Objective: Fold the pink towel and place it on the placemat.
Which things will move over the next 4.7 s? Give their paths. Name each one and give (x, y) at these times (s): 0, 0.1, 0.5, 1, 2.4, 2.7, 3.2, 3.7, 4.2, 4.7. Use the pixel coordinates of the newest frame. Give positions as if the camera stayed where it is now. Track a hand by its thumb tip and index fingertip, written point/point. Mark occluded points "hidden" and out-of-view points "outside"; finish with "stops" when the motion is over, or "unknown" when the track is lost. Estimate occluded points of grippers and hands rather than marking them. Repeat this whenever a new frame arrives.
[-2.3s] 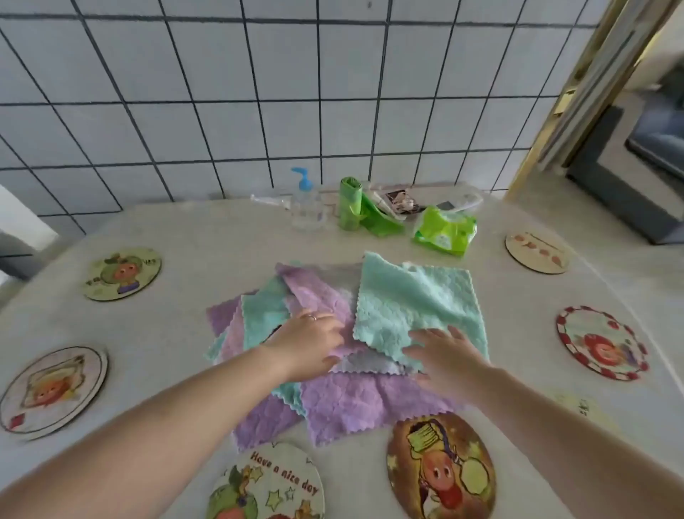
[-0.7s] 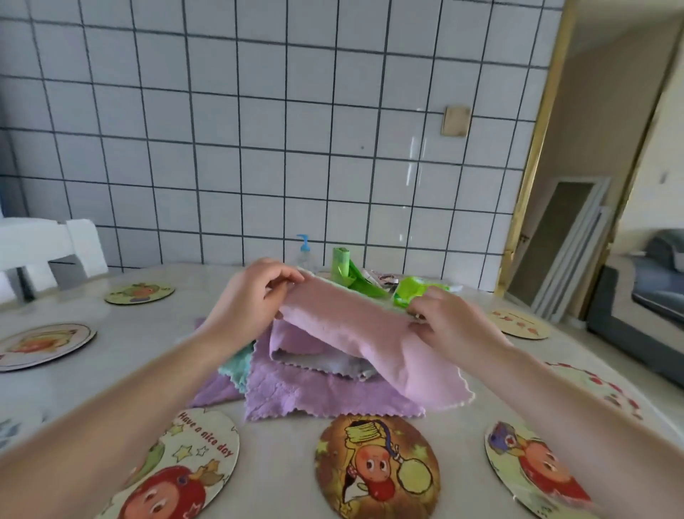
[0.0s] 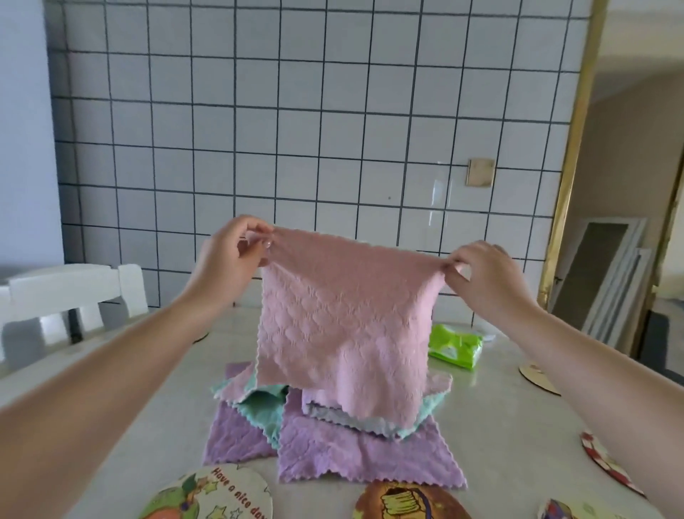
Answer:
pink towel with mint-green reverse: (347, 321) (343, 327) (346, 487) outside outside outside outside outside outside outside
left hand: (264, 239)/(274, 230) (256, 251)/(257, 230) (213, 433)/(222, 433) outside (245, 500)/(251, 457) outside/(353, 513) outside/(287, 495) outside outside outside
right hand: (447, 265)/(444, 264) (446, 268)/(440, 272) (460, 427)/(441, 431) outside (434, 484)/(431, 471) outside outside/(385, 505) (362, 504)/(341, 497) (336, 496)/(332, 493) (329, 467)/(324, 455)

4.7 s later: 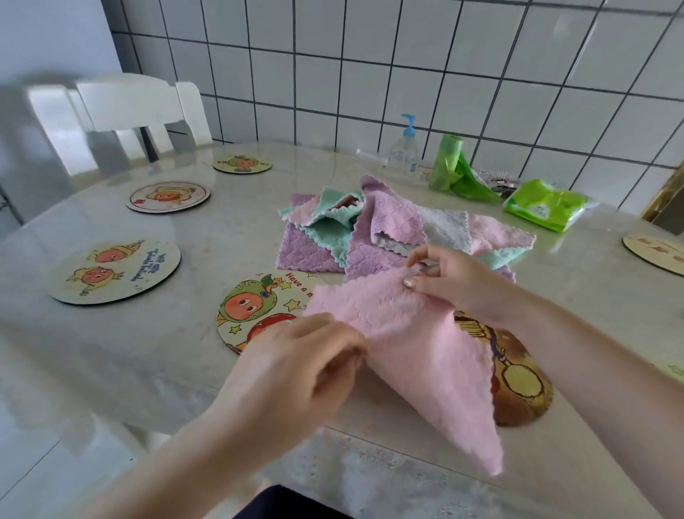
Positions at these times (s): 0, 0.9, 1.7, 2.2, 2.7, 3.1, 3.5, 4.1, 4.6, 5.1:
pink towel with mint-green reverse: (411, 345) (291, 349) (286, 351) (287, 356) (288, 354) (284, 347) (280, 355) (292, 314) (294, 312) (294, 306)
left hand: (354, 358)/(368, 360) (249, 331)/(258, 273) (218, 399)/(259, 376) (248, 450)/(259, 418) (225, 450)/(247, 400) (236, 407)/(266, 382) (232, 386)/(243, 389) (249, 276)/(230, 229) (254, 269)/(246, 233) (253, 267)/(244, 234)
right hand: (403, 283)/(399, 271) (324, 310)/(313, 272) (351, 364)/(325, 356) (346, 394)/(347, 385) (360, 418)/(325, 378) (331, 420)/(311, 383) (343, 366)/(356, 384) (324, 275)/(343, 285) (326, 271)/(328, 271) (336, 254)/(335, 255)

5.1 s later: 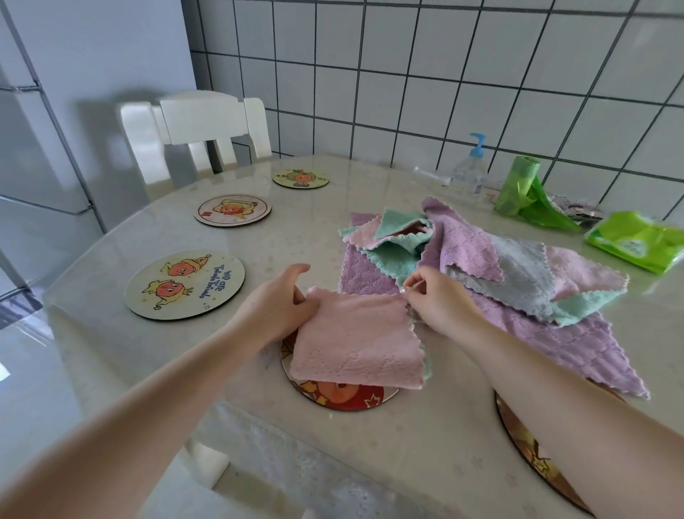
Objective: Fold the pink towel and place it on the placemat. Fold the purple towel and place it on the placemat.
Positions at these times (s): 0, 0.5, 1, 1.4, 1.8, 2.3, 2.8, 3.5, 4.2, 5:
pink towel with mint-green reverse: (356, 338) (351, 345) (356, 346) (355, 343) (359, 337) (376, 263) (362, 187) (302, 157) (302, 177) (296, 175)
left hand: (319, 295)/(310, 259) (349, 337)/(348, 303) (314, 332)/(308, 295) (309, 339)/(322, 316) (308, 334)/(332, 305) (337, 264)/(346, 229) (318, 190)/(343, 152) (289, 147)/(296, 125) (290, 169)/(297, 156) (298, 170)/(303, 174)
right hand: (404, 287)/(402, 287) (352, 343)/(356, 307) (406, 346)/(406, 313) (402, 355)/(397, 324) (403, 342)/(398, 326) (417, 265)/(411, 247) (404, 191)/(394, 164) (320, 160)/(322, 150) (316, 173)/(323, 167) (308, 161)/(309, 166)

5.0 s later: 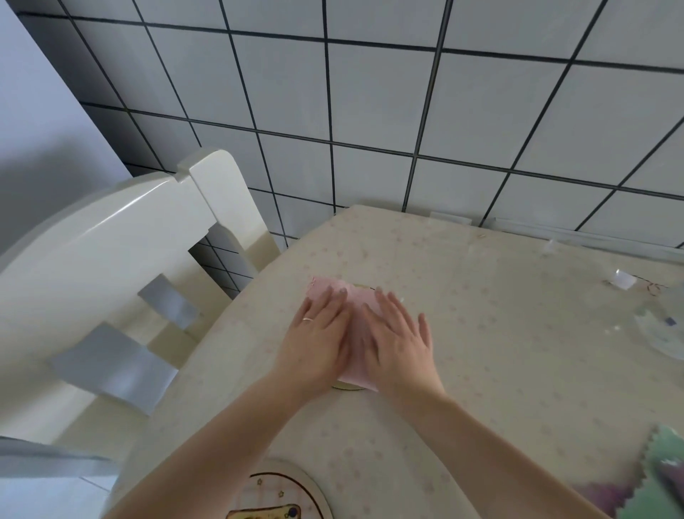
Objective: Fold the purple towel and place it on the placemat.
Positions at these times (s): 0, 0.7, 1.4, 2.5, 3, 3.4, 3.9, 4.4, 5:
purple towel with gray reverse: (673, 479) (673, 479) outside outside outside outside outside outside outside
left hand: (345, 332)/(347, 311) (403, 416)/(424, 405) outside unknown
right hand: (369, 333)/(359, 302) (468, 428)/(451, 391) outside unknown

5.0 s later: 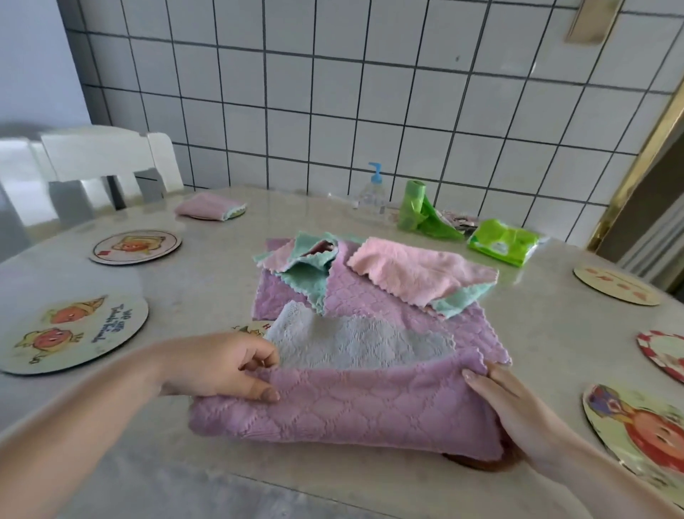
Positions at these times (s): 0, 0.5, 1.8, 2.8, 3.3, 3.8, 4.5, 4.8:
purple towel with gray reverse: (358, 391) (363, 368) (303, 349) (284, 387) (276, 390) (276, 390) (281, 392) (277, 377)
left hand: (284, 398)/(270, 382) (297, 329)/(298, 318) (195, 296)/(195, 292) (196, 334)/(195, 325) (255, 395)/(264, 341) (216, 421)/(235, 390) (268, 441)/(281, 440) (206, 407)/(243, 386)
right hand: (462, 376)/(446, 380) (455, 351)/(473, 366) (406, 298)/(402, 296) (365, 330)/(370, 329) (297, 388)/(297, 337) (325, 364)/(323, 344) (271, 342)/(275, 343) (275, 315)/(265, 306)

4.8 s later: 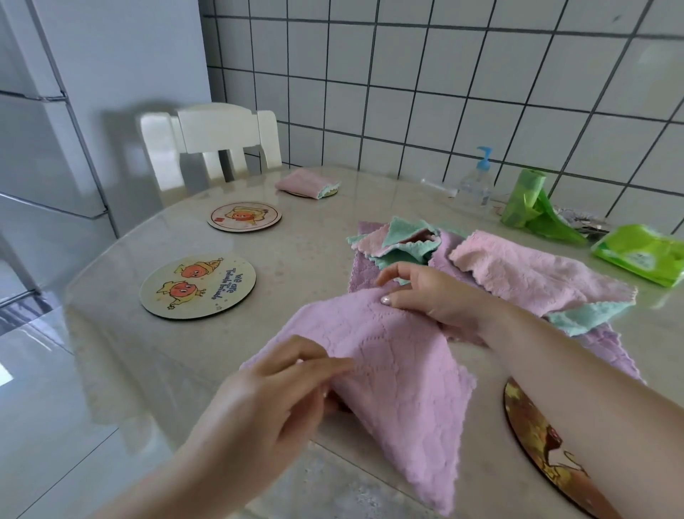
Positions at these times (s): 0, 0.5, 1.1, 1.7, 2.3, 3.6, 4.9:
purple towel with gray reverse: (385, 366) (365, 363) (367, 382) (372, 380) (372, 373) (363, 353) (364, 321)
left hand: (323, 384)/(359, 371) (298, 343)/(314, 355) (311, 407)/(347, 369) (335, 414)/(364, 387) (342, 394)/(333, 398) (353, 355)/(353, 332) (328, 313)/(343, 274)
right hand: (379, 300)/(371, 290) (399, 319)/(371, 282) (408, 373)/(382, 341) (438, 401)/(397, 381) (423, 403)/(416, 413) (377, 350)/(360, 306) (396, 333)/(395, 284)

